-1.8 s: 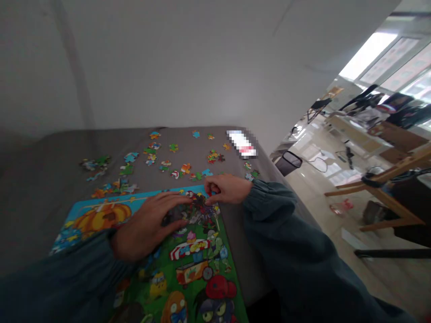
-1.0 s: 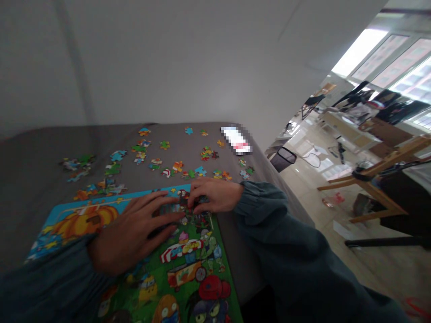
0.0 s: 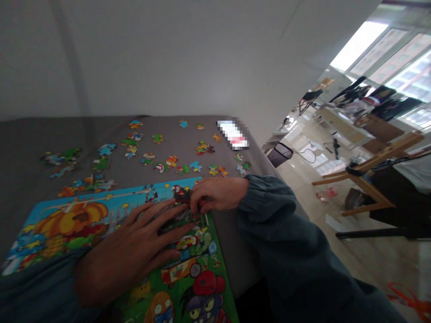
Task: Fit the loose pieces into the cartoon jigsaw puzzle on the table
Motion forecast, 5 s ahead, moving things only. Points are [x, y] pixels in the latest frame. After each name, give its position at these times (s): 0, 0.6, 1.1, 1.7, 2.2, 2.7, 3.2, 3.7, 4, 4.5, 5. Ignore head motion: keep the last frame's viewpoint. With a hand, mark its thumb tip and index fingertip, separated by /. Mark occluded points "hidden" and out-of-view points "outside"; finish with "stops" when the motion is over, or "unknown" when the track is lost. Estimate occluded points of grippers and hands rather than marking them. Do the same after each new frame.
dark patterned puzzle piece: [194, 214] [195, 210] [182, 193] [183, 192] [195, 202] [196, 213] [198, 211] [198, 220] [196, 220] [196, 218] [195, 223]
left hand: [179, 249]/[195, 230] [174, 237]/[183, 218] [168, 232]/[177, 218] stops
right hand: [201, 212]/[195, 216] [199, 219]/[197, 210] [183, 196]/[177, 196] [182, 194]/[188, 189] [198, 205]/[196, 202] [199, 216]/[198, 210] [199, 214]/[198, 213] [201, 221]/[197, 222] [197, 218]/[184, 223] [196, 213]/[178, 214] [193, 225]/[182, 225]

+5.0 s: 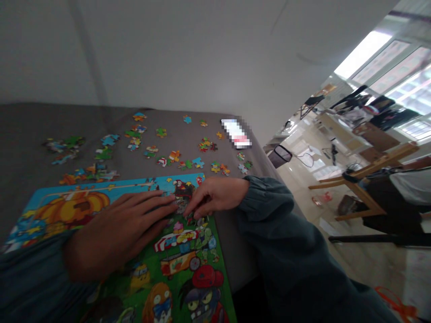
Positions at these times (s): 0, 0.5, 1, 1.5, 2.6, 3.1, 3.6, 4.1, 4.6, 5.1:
grey and light blue puzzle piece: [242, 168] [242, 168] [242, 168] [242, 168] [242, 168] [242, 167] [237, 170] [143, 192] [143, 197] [159, 193]
right hand: [194, 220]/[183, 219] [200, 219]/[192, 220] [201, 222]/[197, 208] [223, 142]/[226, 142] [249, 153]/[248, 152] [243, 172]/[239, 166] [237, 177]/[236, 171] [147, 198]/[141, 192] [148, 200]/[141, 194] [163, 196]/[163, 192]

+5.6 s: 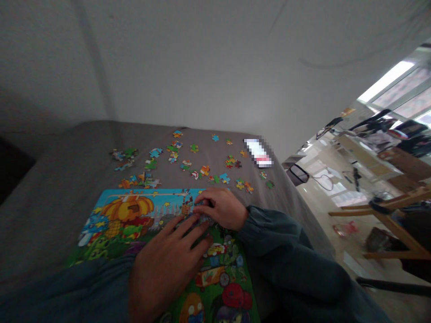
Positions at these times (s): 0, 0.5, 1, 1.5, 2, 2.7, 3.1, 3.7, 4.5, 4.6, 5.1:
left hand: [203, 253]/[211, 244] [207, 252]/[211, 247] [207, 253]/[210, 247] [210, 254]/[210, 247] [171, 203]/[178, 199] [140, 182]/[140, 175] [147, 183]/[144, 175] [149, 183]/[151, 182] [156, 196]/[157, 187] [161, 202]/[159, 185] [118, 154]/[111, 146]
right hand: [193, 209]/[193, 207] [194, 209]/[193, 211] [191, 210]/[189, 216] [200, 219]/[190, 218] [200, 217]/[190, 216] [203, 217]/[195, 215] stops

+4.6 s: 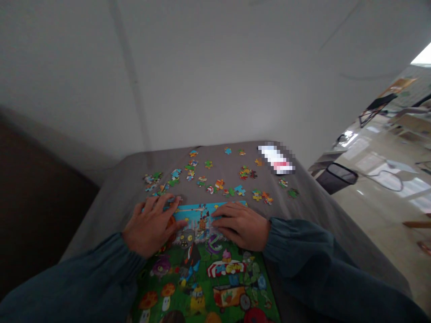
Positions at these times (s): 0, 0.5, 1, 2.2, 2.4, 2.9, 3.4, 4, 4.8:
grey and brown puzzle piece: [151, 188] [148, 186] [146, 184] [154, 193] [206, 225] [216, 216] [213, 219] hidden hidden
sky blue patterned puzzle piece: [176, 173] [176, 173] [176, 173] [176, 173] [176, 173] [176, 173] [177, 170] [171, 184] [179, 204]
dark maroon puzzle piece: [253, 174] [253, 174] [253, 174] [253, 174] [253, 174] [253, 174] [253, 174] [252, 177] [241, 199]
left hand: [182, 217]/[181, 201] [148, 178]/[144, 171] [147, 181]/[142, 178] [164, 197]/[161, 198] [205, 226]/[200, 232] [173, 173]/[170, 177] [182, 169]/[172, 172] [174, 189]/[170, 178] [180, 212]/[178, 204]
right hand: [218, 229]/[212, 228] [217, 230]/[211, 228] [218, 230]/[211, 228] [214, 228]/[207, 218] [208, 237]/[204, 221] [215, 221]/[209, 215] [215, 224]/[209, 220] [257, 176]/[247, 177] [243, 196]/[244, 198]

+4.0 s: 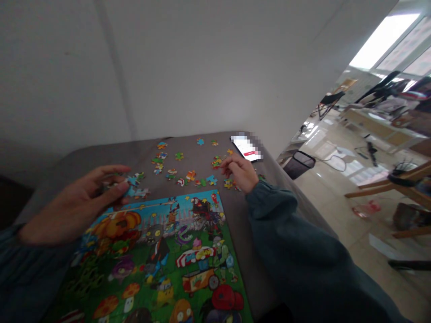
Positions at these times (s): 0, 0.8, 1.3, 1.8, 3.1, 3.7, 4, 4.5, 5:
sky blue patterned puzzle piece: [131, 181] [141, 202] [144, 203] [150, 206] [173, 203] [150, 207] [152, 205] [157, 208] [158, 208]
dark maroon puzzle piece: [224, 168] [213, 190] [197, 206] [200, 205] hidden hidden hidden hidden hidden
left hand: [133, 186]/[129, 175] [141, 210]/[142, 202] [144, 209]/[142, 203] [147, 208]/[147, 205] [168, 216]/[175, 213] [147, 207]/[153, 196] [151, 208]/[158, 196] [150, 209]/[160, 202] [151, 212]/[160, 201]
right hand: [227, 166]/[218, 168] [213, 187]/[214, 189] [197, 207]/[192, 211] [200, 218]/[196, 199] [187, 202]/[175, 201] [184, 206]/[180, 198] [171, 213]/[172, 212] [166, 225]/[158, 210] [164, 229]/[162, 218]

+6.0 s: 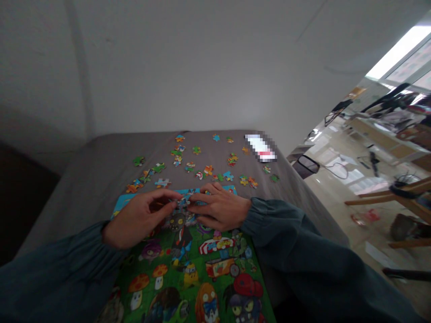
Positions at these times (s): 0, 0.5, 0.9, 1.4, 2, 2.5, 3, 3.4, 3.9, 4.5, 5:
sky blue patterned puzzle piece: [182, 203] [183, 204] [190, 215] [185, 209] [184, 210] [181, 207] [181, 207] [181, 207] [181, 207] hidden hidden
bright blue puzzle piece: [228, 176] [228, 176] [228, 176] [228, 176] [228, 176] [228, 176] [228, 176] [228, 176] [226, 156] [213, 140] [214, 138]
left hand: [182, 205]/[182, 203] [185, 210]/[185, 201] [183, 214]/[194, 218] [175, 206]/[185, 206] [177, 209]/[186, 209] [173, 205]/[180, 203] [173, 210]/[180, 205] [168, 200]/[173, 197] [146, 186]/[154, 182] [156, 190]/[156, 183] [153, 186]/[153, 182]
right hand: [197, 219]/[186, 211] [194, 223]/[188, 209] [195, 220]/[189, 213] [194, 254]/[186, 232] [193, 251]/[190, 229] [195, 250]/[190, 227] [229, 177]/[223, 169] [227, 181]/[226, 172] [223, 157]/[226, 153] [212, 141]/[217, 137] [208, 139]/[212, 135]

